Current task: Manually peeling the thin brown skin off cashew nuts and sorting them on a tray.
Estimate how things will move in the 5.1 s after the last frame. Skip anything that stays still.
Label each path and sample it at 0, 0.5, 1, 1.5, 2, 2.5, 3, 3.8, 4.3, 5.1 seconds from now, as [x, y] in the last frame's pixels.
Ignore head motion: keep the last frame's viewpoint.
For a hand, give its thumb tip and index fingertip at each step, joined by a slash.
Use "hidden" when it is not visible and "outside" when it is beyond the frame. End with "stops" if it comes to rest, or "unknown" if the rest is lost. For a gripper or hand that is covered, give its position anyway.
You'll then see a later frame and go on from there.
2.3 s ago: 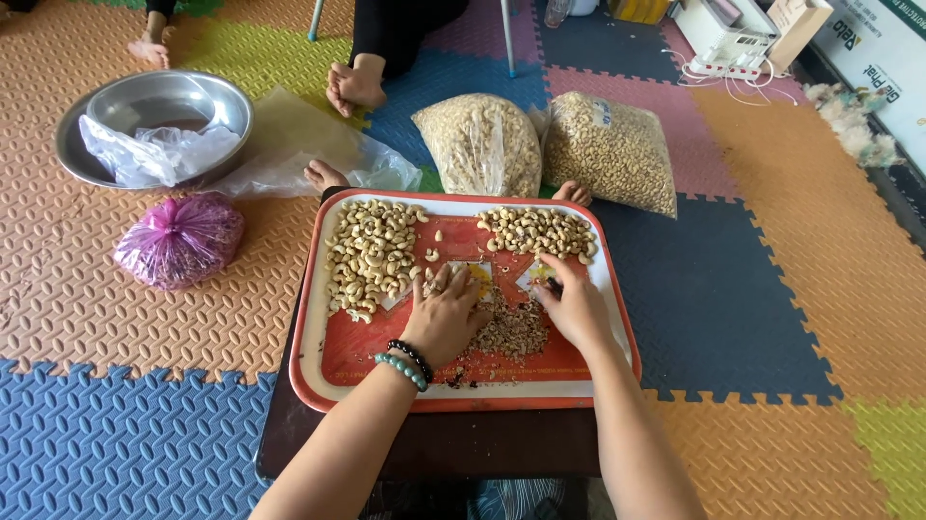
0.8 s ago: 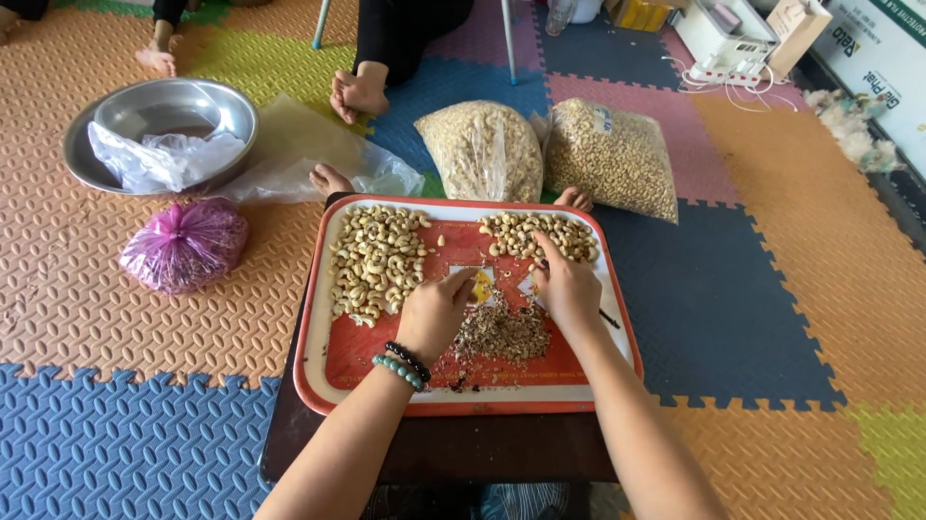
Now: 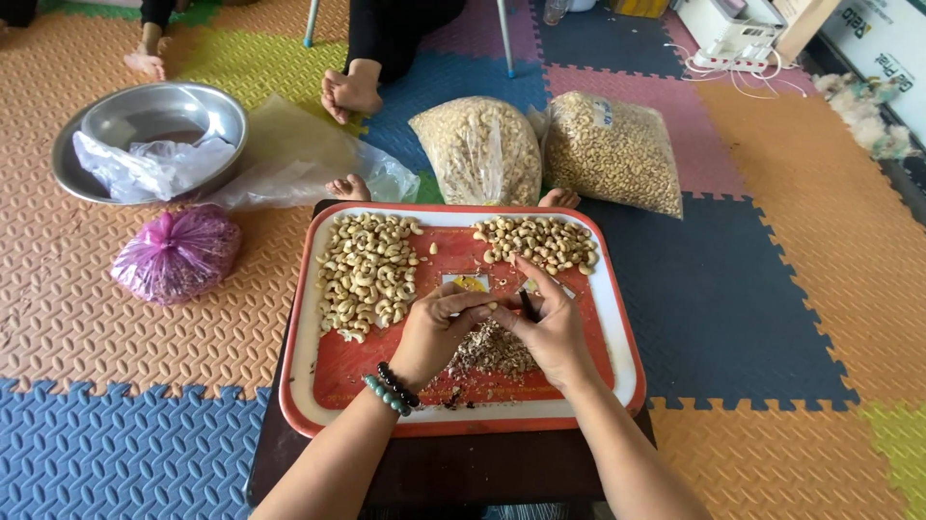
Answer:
small black-handled peeling knife: [528, 305] [527, 303] [521, 317] stops
cashew nut: [492, 305] [469, 289] [474, 287] [475, 291] [480, 294] [482, 293] [477, 291] [479, 298] [480, 298] [478, 286]
left hand: [486, 306]/[490, 295] [463, 289]/[467, 280] [462, 289]/[468, 277] [463, 291]/[469, 280] [463, 291]/[472, 283] [473, 302]/[476, 282] [471, 299]/[474, 285] [472, 302]/[474, 282] [472, 304]/[474, 285] [468, 295]/[478, 281]
right hand: [492, 310]/[515, 257] [508, 294]/[508, 261] [491, 301]/[484, 289] [487, 304]/[480, 294] [489, 307]/[486, 287] [489, 306]/[487, 281] stops

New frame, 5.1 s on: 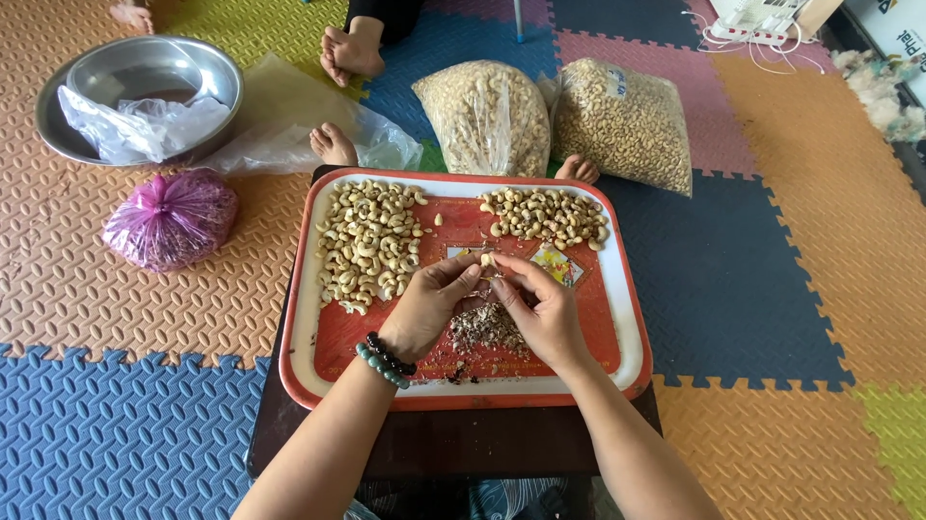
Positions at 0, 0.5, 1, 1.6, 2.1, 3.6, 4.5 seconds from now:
small black-handled peeling knife: [525, 295] [523, 298] [524, 299] [605, 260] [583, 281] [526, 296] [531, 293]
left hand: [476, 269]/[486, 256] [483, 273]/[486, 258] [483, 268]/[484, 266] [437, 249]/[391, 232] [468, 269]/[468, 250] [476, 272]/[477, 259] [481, 276]/[482, 265]
right hand: [496, 278]/[491, 253] [498, 283]/[493, 261] [499, 282]/[490, 266] [593, 253]/[604, 215] [552, 268]/[553, 224] [496, 286]/[487, 260] [504, 280]/[495, 262]

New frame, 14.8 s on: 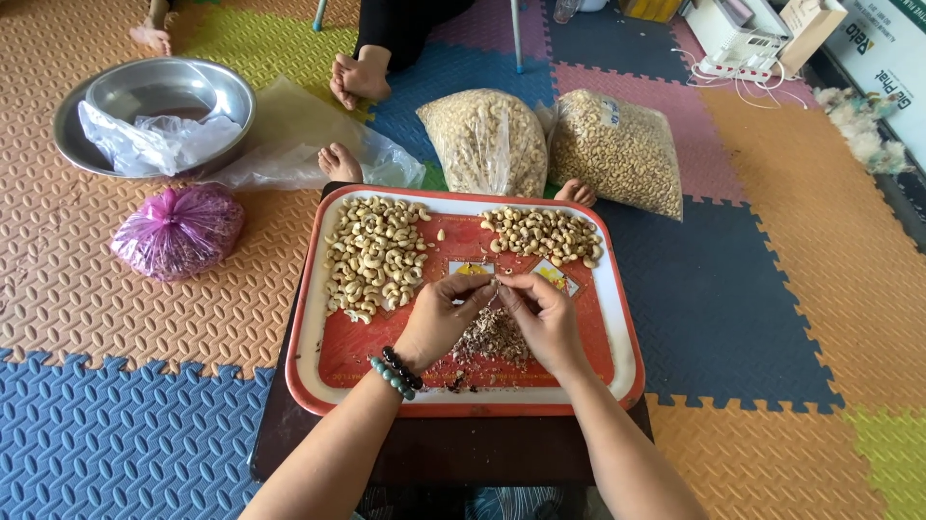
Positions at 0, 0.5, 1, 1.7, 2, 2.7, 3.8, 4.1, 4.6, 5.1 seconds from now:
small black-handled peeling knife: [531, 303] [528, 308] [525, 309] [525, 309] [582, 263] hidden [523, 295] stops
left hand: [489, 289]/[488, 279] [488, 289]/[487, 282] [487, 291]/[483, 282] [482, 297]/[484, 288] [439, 259]/[426, 224] [460, 285]/[473, 259] [473, 281]/[472, 255] [479, 282]/[478, 257] [478, 284]/[479, 265] [482, 283]/[482, 270]
right hand: [502, 288]/[496, 284] [500, 288]/[494, 279] [499, 289]/[493, 276] [496, 293]/[488, 283] [559, 259]/[573, 216] [546, 254]/[547, 205] [496, 283]/[488, 258] [493, 288]/[489, 264] [491, 287]/[488, 264] [495, 278]/[488, 266]

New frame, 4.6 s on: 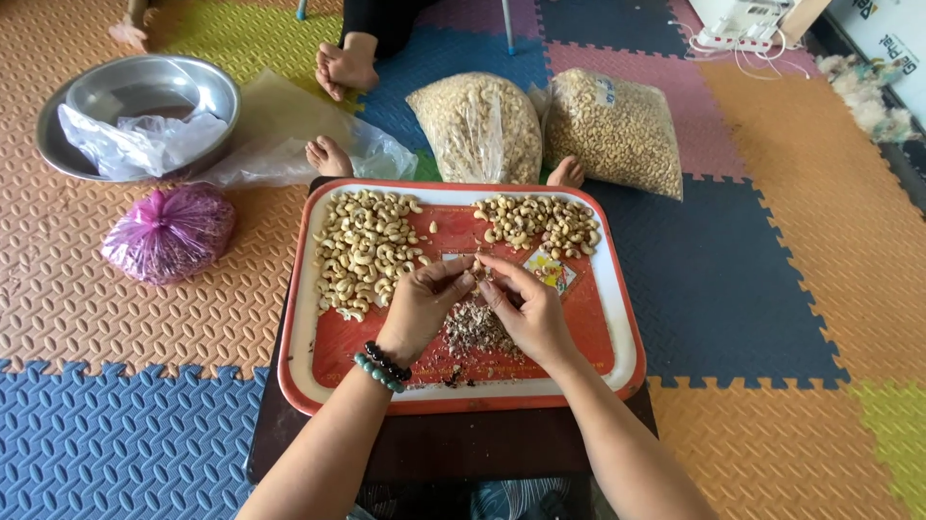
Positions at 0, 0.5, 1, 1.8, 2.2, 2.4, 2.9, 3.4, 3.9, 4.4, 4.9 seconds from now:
cashew nut: [475, 269] [477, 271] [470, 268] [468, 263] [473, 270] [470, 267] [467, 262] [468, 264] [464, 260] [465, 263] [457, 256]

